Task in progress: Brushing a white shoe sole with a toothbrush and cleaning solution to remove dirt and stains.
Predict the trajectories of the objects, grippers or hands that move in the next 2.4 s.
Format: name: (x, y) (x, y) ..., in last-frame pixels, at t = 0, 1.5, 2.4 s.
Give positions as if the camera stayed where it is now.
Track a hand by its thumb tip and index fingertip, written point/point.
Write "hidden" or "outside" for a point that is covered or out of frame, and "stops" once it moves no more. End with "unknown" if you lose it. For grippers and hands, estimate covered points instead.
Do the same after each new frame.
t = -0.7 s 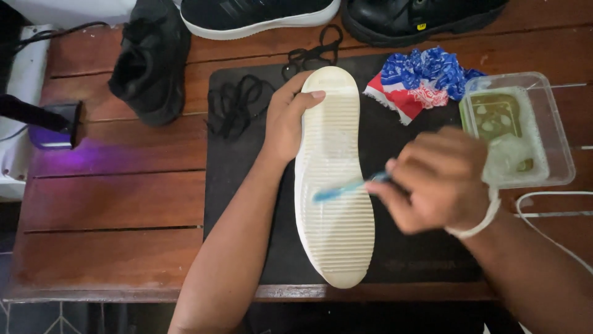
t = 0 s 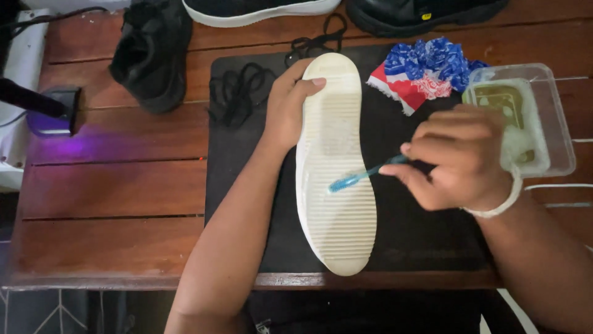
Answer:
blue toothbrush: (368, 173) (386, 211) (391, 182)
right hand: (373, 176)/(404, 166) (395, 146)/(416, 172) (417, 123)/(427, 150)

